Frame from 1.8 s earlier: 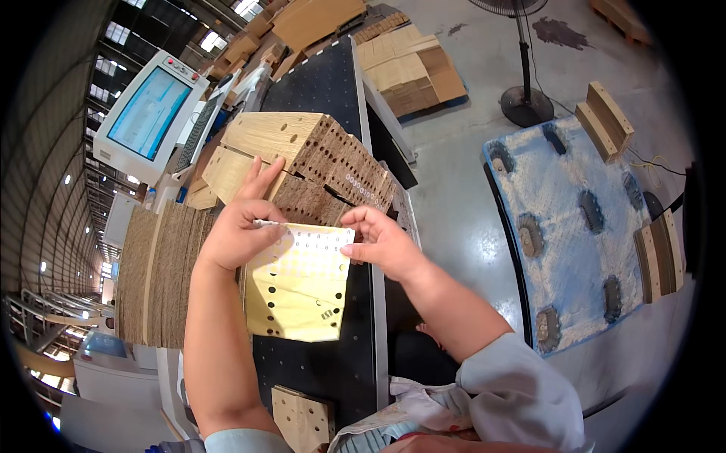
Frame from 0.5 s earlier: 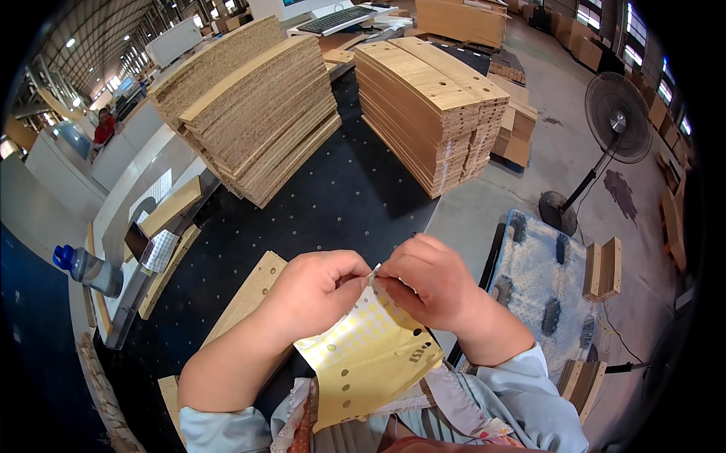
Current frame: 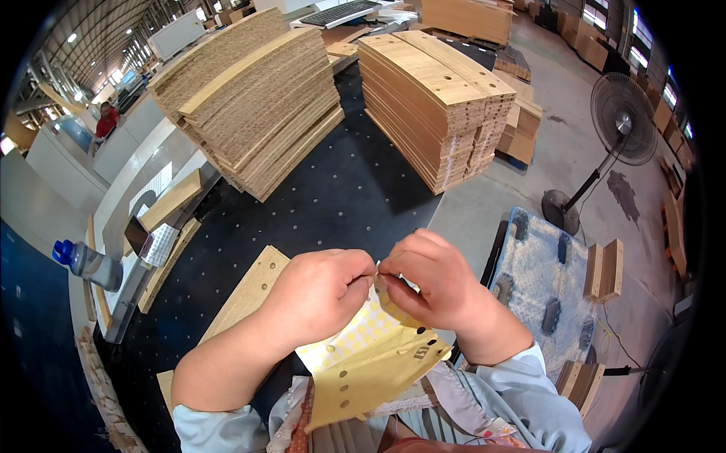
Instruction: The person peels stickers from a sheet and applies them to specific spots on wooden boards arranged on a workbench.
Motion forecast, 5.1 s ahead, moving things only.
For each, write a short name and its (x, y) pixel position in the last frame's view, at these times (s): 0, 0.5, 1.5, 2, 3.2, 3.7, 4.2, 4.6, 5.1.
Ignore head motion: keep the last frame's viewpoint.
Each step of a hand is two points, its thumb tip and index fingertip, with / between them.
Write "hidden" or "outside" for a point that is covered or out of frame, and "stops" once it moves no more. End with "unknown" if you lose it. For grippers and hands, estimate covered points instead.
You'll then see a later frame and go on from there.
yellow sticker sheet: (369, 357) (369, 345) (365, 342) (366, 346) (363, 337) (364, 334) (365, 331) (366, 341) (362, 344)

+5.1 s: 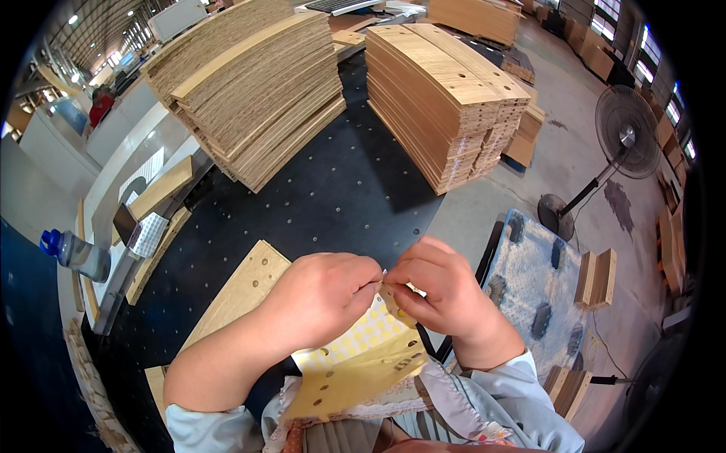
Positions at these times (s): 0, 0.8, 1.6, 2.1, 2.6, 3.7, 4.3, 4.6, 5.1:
yellow sticker sheet: (361, 357) (365, 298) (386, 254) (383, 265) (374, 268) (374, 288) (363, 280) (346, 286) (357, 295)
small round white sticker: (383, 275) (453, 197) (495, 139) (493, 136) (489, 138) hidden hidden hidden hidden
left hand: (373, 286)/(369, 283) (370, 254)/(370, 254) (394, 208)/(402, 204) (390, 221)/(396, 216) (384, 226)/(390, 222) (383, 229)/(386, 221) (323, 271)/(318, 254) (328, 273)/(328, 268) (348, 274)/(351, 269)
right hand: (395, 287)/(393, 279) (457, 202)/(456, 202) (494, 143)/(499, 141) (492, 143)/(496, 141) (488, 141)/(494, 139) (396, 251)/(395, 219) (410, 254)/(419, 233) (384, 283)/(380, 262) (374, 283)/(366, 266)

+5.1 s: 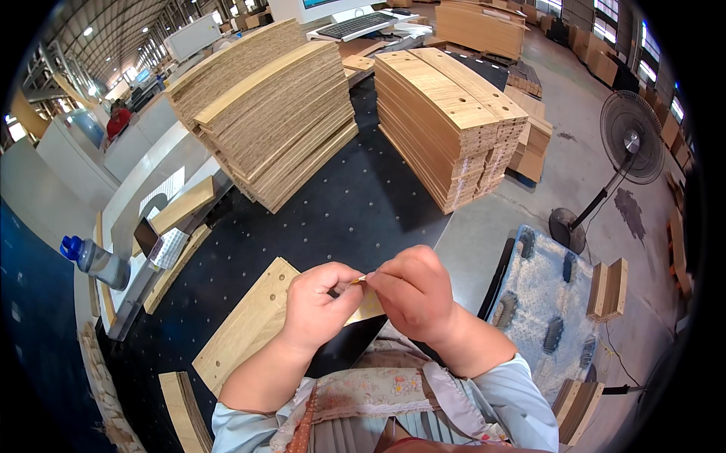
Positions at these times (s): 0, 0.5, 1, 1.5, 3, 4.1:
yellow sticker sheet: (365, 304) (383, 292) (412, 273) (450, 201) (451, 194) (441, 276)
small round white sticker: (363, 279) (459, 195) (501, 153) (488, 144) (495, 149) hidden
left hand: (358, 285)/(360, 281) (373, 265)/(368, 269) (404, 226)/(401, 221) (456, 157)/(459, 149) (454, 159)/(457, 153) (424, 223)/(416, 225)
right hand: (380, 292)/(372, 276) (416, 264)/(415, 254) (501, 155)/(501, 155) (489, 147)/(491, 147) (494, 152)/(508, 146) (462, 253)/(474, 206)

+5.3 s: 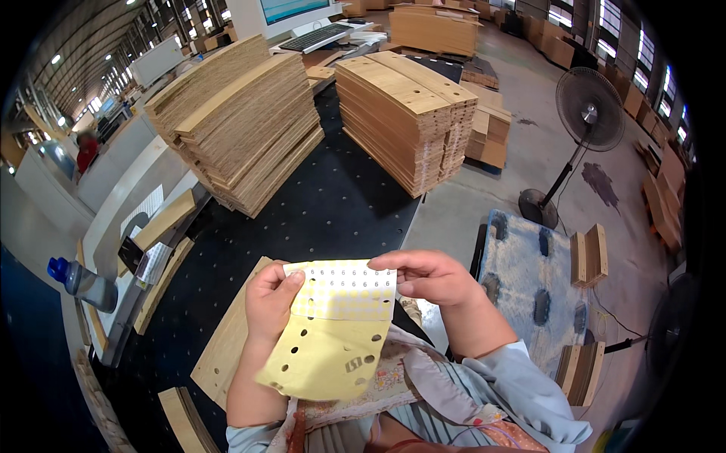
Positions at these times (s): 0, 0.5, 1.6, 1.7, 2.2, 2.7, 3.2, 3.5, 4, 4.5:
yellow sticker sheet: (335, 326) (322, 312) (370, 335) (361, 343) (360, 323) (374, 327) (362, 335) (359, 336) (361, 336) (370, 330)
left hand: (300, 272)/(300, 281) (299, 273)/(309, 272) (331, 321)/(320, 283) (321, 303)/(319, 289) (316, 325)/(327, 313) (331, 331)/(337, 317) (327, 316)/(322, 292) (324, 308)/(326, 298) (330, 298)/(327, 294) (339, 292)/(335, 290)
right hand: (403, 293)/(374, 265) (379, 285)/(354, 246) (383, 281)/(377, 273) (378, 282)/(372, 277) (391, 288)/(381, 290) (363, 302)/(347, 281) (348, 298)/(346, 288) (346, 300)/(344, 286) (342, 294)/(350, 285) (356, 287)/(362, 277)

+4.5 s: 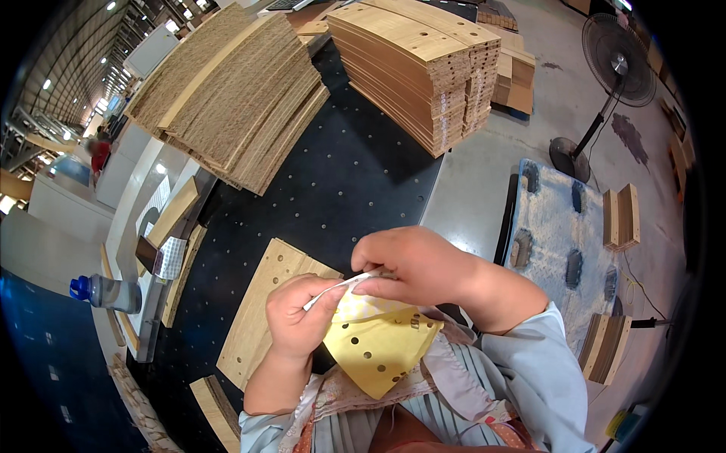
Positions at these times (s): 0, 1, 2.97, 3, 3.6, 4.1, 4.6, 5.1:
yellow sticker sheet: (378, 335) (382, 329) (404, 218) (405, 219) (390, 221) (388, 212) stops
wooden board with drilled holes: (183, 275) (183, 275) (207, 274) (205, 275) (234, 283) (240, 291) stops
plain wooden board: (212, 417) (212, 417) (212, 417) (212, 417) (212, 417) (218, 426) (167, 374) (155, 347)
left hand: (344, 291)/(339, 288) (342, 284)/(339, 283) (197, 314)/(182, 313) (194, 308)/(182, 308) (222, 288)/(216, 287) (257, 440)/(218, 427) (201, 383)/(174, 360) (176, 351)/(170, 350)
right hand: (361, 287)/(369, 273) (365, 278)/(373, 264) (418, 202)/(418, 207) (420, 199)/(418, 204) (407, 205)/(407, 205) (404, 200)/(404, 198) (407, 200)/(410, 201) (407, 197)/(410, 201)

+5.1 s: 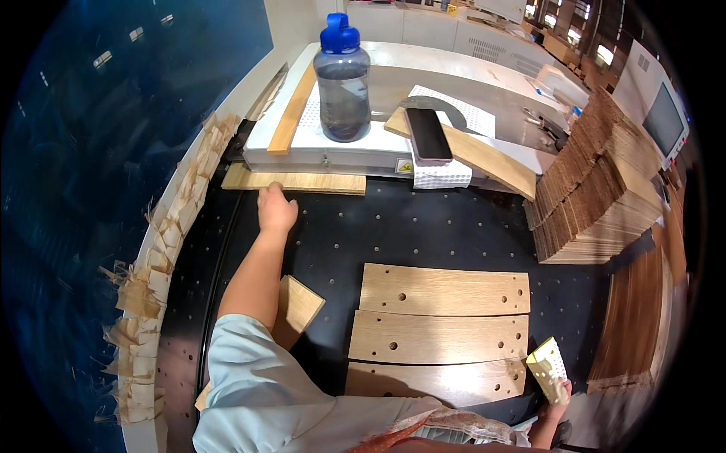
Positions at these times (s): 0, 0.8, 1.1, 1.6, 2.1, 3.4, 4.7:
yellow sticker sheet: (548, 370) (542, 369) (542, 371) (540, 369) (527, 370) (579, 437) (566, 443)
left hand: (288, 200)/(281, 188) (302, 174)/(295, 174) (305, 172)/(297, 175) (301, 172)/(294, 176) (368, 172)/(366, 163) (596, 409)/(588, 410) (587, 405)/(579, 405)
right hand: (561, 378)/(558, 381) (560, 378)/(558, 381) (559, 379)/(556, 382) (554, 379)/(555, 383) (545, 378)/(545, 380) (582, 445)/(594, 432) (582, 442)/(594, 432)

